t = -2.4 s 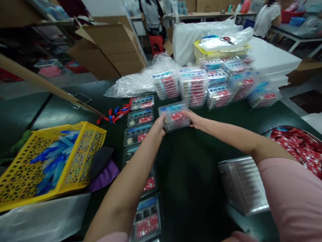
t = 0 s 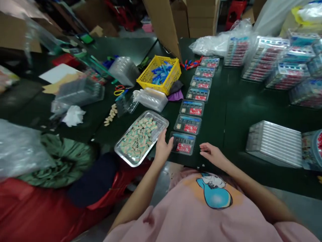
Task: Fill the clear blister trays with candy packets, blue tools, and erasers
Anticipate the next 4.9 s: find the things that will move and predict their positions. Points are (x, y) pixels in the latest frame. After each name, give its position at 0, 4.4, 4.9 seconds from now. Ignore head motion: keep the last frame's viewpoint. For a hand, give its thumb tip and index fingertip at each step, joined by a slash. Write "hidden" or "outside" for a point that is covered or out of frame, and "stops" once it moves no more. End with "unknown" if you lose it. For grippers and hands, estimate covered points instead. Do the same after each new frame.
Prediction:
second stack of filled blister trays: hidden (203, 60) (208, 53)
left hand: (173, 138)/(167, 129) (196, 55)/(196, 59) (200, 45)/(201, 52)
right hand: (202, 153)/(200, 147) (215, 54)/(214, 55) unknown

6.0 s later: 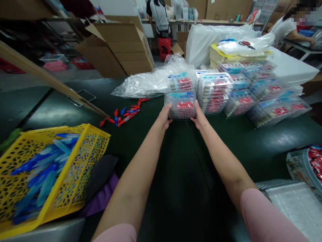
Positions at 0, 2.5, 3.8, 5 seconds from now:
second stack of filled blister trays: (181, 106) (239, 115) (244, 111) (244, 111)
stack of empty clear blister trays: (292, 205) (292, 205) outside outside
right hand: (197, 100)/(192, 102) (266, 117)/(259, 118) outside outside

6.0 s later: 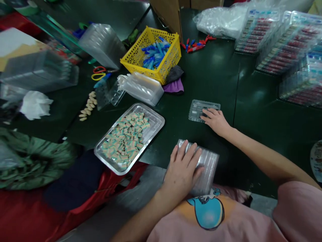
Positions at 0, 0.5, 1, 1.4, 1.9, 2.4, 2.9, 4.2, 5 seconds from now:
empty clear blister tray: (204, 111) (208, 104) (196, 100) (193, 113) (192, 118) (213, 88) (212, 91) (207, 77) (198, 76)
empty clear blister tray: hidden hidden hidden hidden (183, 113) (187, 108) (195, 111) (196, 94) (196, 94)
left hand: (201, 166)/(201, 152) (201, 167)/(201, 151) (188, 115)/(186, 110) (189, 111)/(188, 111) (187, 112)/(186, 116) (181, 109)/(179, 113) (192, 122)/(191, 122) (186, 170)/(191, 162) (184, 186)/(185, 172)
right hand: (207, 121)/(200, 117) (202, 137)/(201, 137) (199, 113)/(201, 94) (195, 119)/(193, 109) (194, 119)/(187, 117) (211, 98)/(217, 87) (199, 119)/(196, 108) (206, 85)/(209, 80) (172, 88)/(169, 82)

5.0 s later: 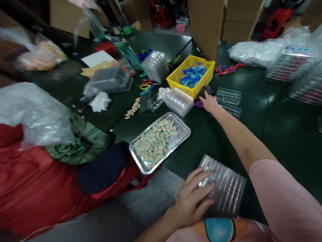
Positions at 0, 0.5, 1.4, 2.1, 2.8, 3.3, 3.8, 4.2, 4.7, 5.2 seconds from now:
stack of empty clear blister trays: (221, 185) (216, 181) (208, 186) (218, 183) (218, 183) (217, 183) (216, 185) (215, 183) (209, 157) (208, 146)
empty clear blister tray: hidden hidden hidden hidden (220, 142) (216, 134) stops
empty clear blister tray: hidden hidden hidden hidden hidden hidden hidden (221, 147) (238, 74) (233, 79)
purple and black cloth: (203, 97) (201, 101) (121, 108) (131, 121) stops
left hand: (210, 201)/(214, 186) (214, 203)/(216, 185) (125, 109)/(122, 104) (221, 188)/(225, 173) (221, 184)/(223, 172) (220, 185)/(223, 172) (219, 187)/(222, 174) (217, 185)/(219, 173) (210, 162)/(212, 154) (207, 153)/(211, 146)
right hand: (203, 103)/(200, 97) (201, 112)/(197, 103) (197, 130)/(189, 124) (221, 163)/(222, 164) (225, 130)/(223, 134) (221, 168)/(222, 167) (219, 166)/(221, 170) (224, 143)/(227, 146) (246, 68)/(244, 71) (232, 81)/(232, 77)

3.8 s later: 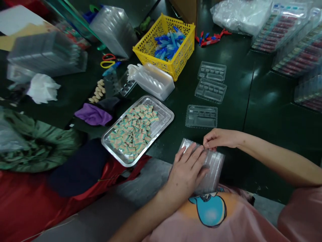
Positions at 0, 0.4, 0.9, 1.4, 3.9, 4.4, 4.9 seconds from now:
stack of empty clear blister trays: (202, 167) (201, 165) (193, 140) (192, 129) (189, 132) (192, 134) (193, 140)
empty clear blister tray: (210, 91) (210, 91) (210, 91) (210, 91) (210, 91) (210, 68) (205, 67)
empty clear blister tray: hidden (205, 129) (221, 45) (216, 53) (222, 41) stops
left hand: (206, 168)/(208, 155) (204, 166)/(206, 155) (194, 145)/(196, 136) (192, 136)/(195, 128) (187, 140)/(190, 129) (193, 136)/(195, 126) (194, 139)/(196, 130)
right hand: (205, 148)/(207, 151) (209, 123)/(212, 126) (229, 34)/(228, 38) (215, 53)/(215, 49) (226, 41)/(230, 40) (226, 65)/(229, 61) (219, 59)/(225, 54)

